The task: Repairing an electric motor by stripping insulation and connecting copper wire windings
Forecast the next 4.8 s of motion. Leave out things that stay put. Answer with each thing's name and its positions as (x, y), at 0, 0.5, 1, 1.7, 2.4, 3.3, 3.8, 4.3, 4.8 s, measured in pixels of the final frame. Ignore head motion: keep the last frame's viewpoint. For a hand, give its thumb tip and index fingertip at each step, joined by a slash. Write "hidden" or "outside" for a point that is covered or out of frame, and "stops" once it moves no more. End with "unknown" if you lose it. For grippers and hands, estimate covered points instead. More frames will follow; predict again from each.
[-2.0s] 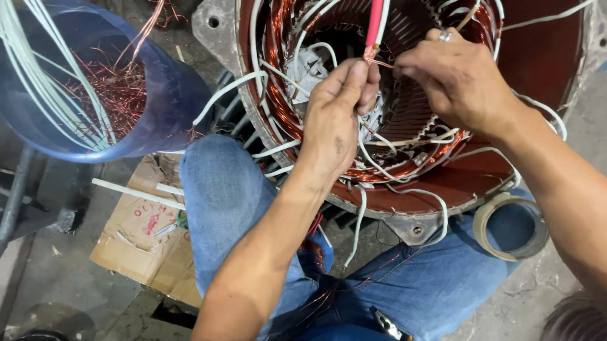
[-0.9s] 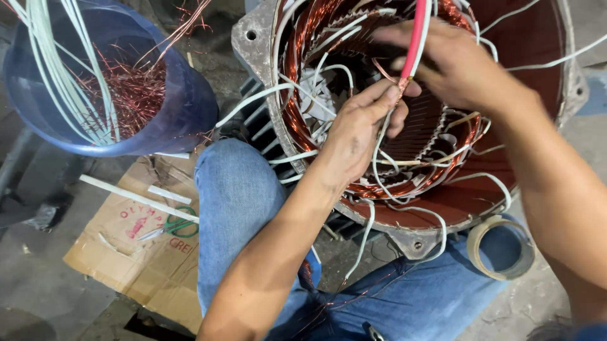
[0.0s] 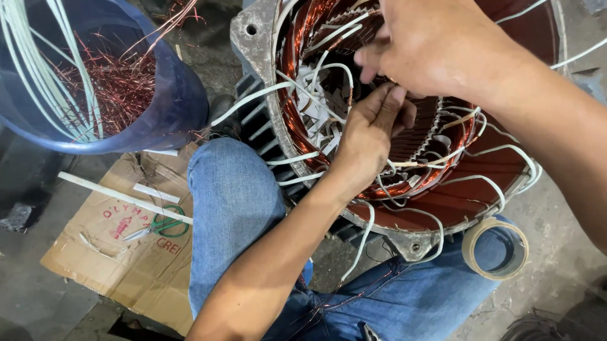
red and white sleeved lead wires with copper ends: (418, 20) (415, 7) (440, 43) (412, 39) (418, 34) (421, 41) (432, 29) outside (440, 36)
left hand: (399, 96)/(412, 99) (386, 109)/(390, 108) (401, 103)/(414, 101) (393, 92)/(394, 109) (393, 86)/(405, 98) (392, 99)/(391, 102) (404, 92)/(418, 82) (397, 90)/(411, 97) (403, 102)/(418, 90)
right hand: (358, 59)/(378, 58) (381, 84)/(404, 78) (455, 109)/(485, 102) (440, 106)/(427, 83) (423, 111)/(426, 82) (386, 73)/(378, 73) (470, 41)/(471, 32) (370, 73)/(386, 71) (436, 117)/(417, 97)

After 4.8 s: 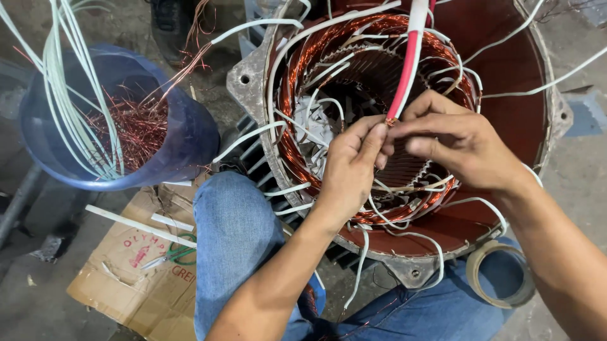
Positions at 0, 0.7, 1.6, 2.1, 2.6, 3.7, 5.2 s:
red and white sleeved lead wires with copper ends: (408, 76) (391, 82) (394, 80) (396, 78) (405, 74) (410, 77) (411, 85)
left hand: (383, 135)/(396, 122) (370, 127)/(381, 134) (371, 131)/(377, 132) (373, 122)/(382, 124) (380, 126)/(391, 117) (385, 134)/(398, 120) (387, 130)/(400, 123)
right hand: (411, 149)/(392, 131) (404, 142)/(396, 135) (408, 140)/(398, 127) (357, 109)/(350, 114) (414, 104)/(409, 86) (382, 152)/(410, 128) (410, 137)/(407, 149)

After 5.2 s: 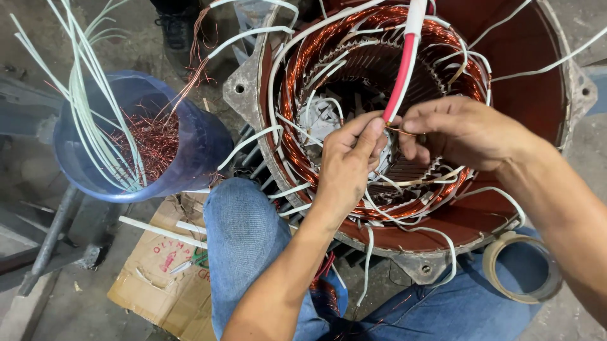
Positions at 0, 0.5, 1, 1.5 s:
red and white sleeved lead wires with copper ends: (403, 78) (385, 74) stops
left hand: (381, 126)/(396, 117) (371, 122)/(385, 120) (368, 121)/(378, 130) (371, 122)/(379, 131)
right hand: (407, 130)/(405, 142) (412, 124)/(411, 114) (392, 115)/(399, 125) (383, 129)/(393, 155)

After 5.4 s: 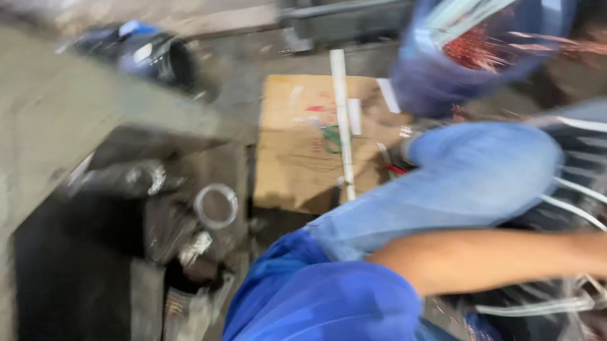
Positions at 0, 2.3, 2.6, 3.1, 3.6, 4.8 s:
pliers with black and yellow handles: hidden outside (599, 321) outside outside outside
right hand: (582, 260)/(573, 233) outside (566, 324)/(561, 296) (594, 305)/(582, 281) (602, 301)/(602, 293) (602, 285)/(600, 308)

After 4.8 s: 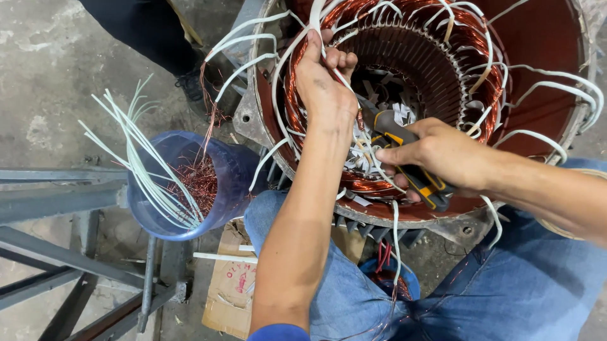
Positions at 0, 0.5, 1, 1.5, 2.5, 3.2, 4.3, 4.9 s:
red and white sleeved lead wires with copper ends: (339, 78) (330, 86) (335, 84) (341, 87) (327, 85) (329, 84) (325, 80) (330, 81)
pliers with black and yellow handles: (400, 147) (446, 150) (363, 184) (368, 179) (403, 189) (382, 114) (395, 91) (398, 98)
left hand: (310, 34)/(329, 34) (311, 26)/(334, 31) (310, 27)/(326, 39) (315, 28)/(332, 39) (325, 25)/(345, 34) (325, 21)/(350, 26) (337, 130)/(351, 126) (338, 129)/(359, 129)
right hand: (377, 159)/(397, 170) (445, 176)/(419, 171) (354, 214)/(339, 200) (368, 199)/(348, 193) (429, 231)/(392, 221) (416, 121)/(377, 120) (440, 98)/(401, 97) (436, 98)/(396, 85)

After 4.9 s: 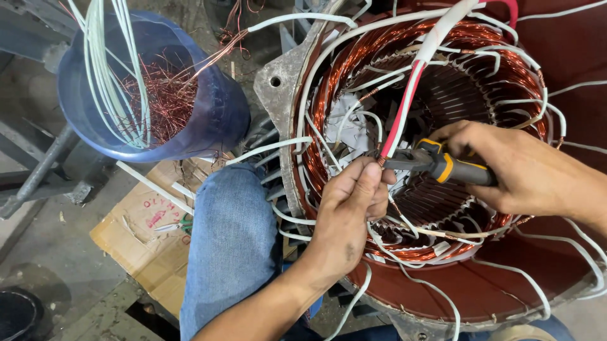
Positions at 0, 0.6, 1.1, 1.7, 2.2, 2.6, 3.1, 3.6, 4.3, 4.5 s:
red and white sleeved lead wires with copper ends: (404, 109) (421, 117) (406, 112) (428, 134) (423, 129) (415, 125) (434, 128) (426, 126) (422, 125) (417, 128)
pliers with black and yellow handles: (441, 164) (428, 161) (437, 152) (470, 224) (457, 221) (460, 218) (478, 227) (475, 221) (471, 214) (472, 205)
left hand: (376, 168)/(396, 183) (387, 173)/(399, 191) (375, 171)/(399, 185) (394, 197)/(417, 194) (397, 192)/(414, 195) (396, 193)/(412, 202) (399, 194)/(416, 194) (399, 192)/(412, 206) (404, 188)/(407, 201) (401, 190)/(401, 205)
right hand: (475, 188)/(451, 151) (435, 167)/(404, 140) (449, 172)/(417, 128) (502, 269)/(505, 189) (497, 269)/(502, 192) (491, 264)/(504, 187) (535, 273)/(537, 194) (522, 270)/(528, 190) (513, 263)/(495, 192) (517, 241)/(493, 203)

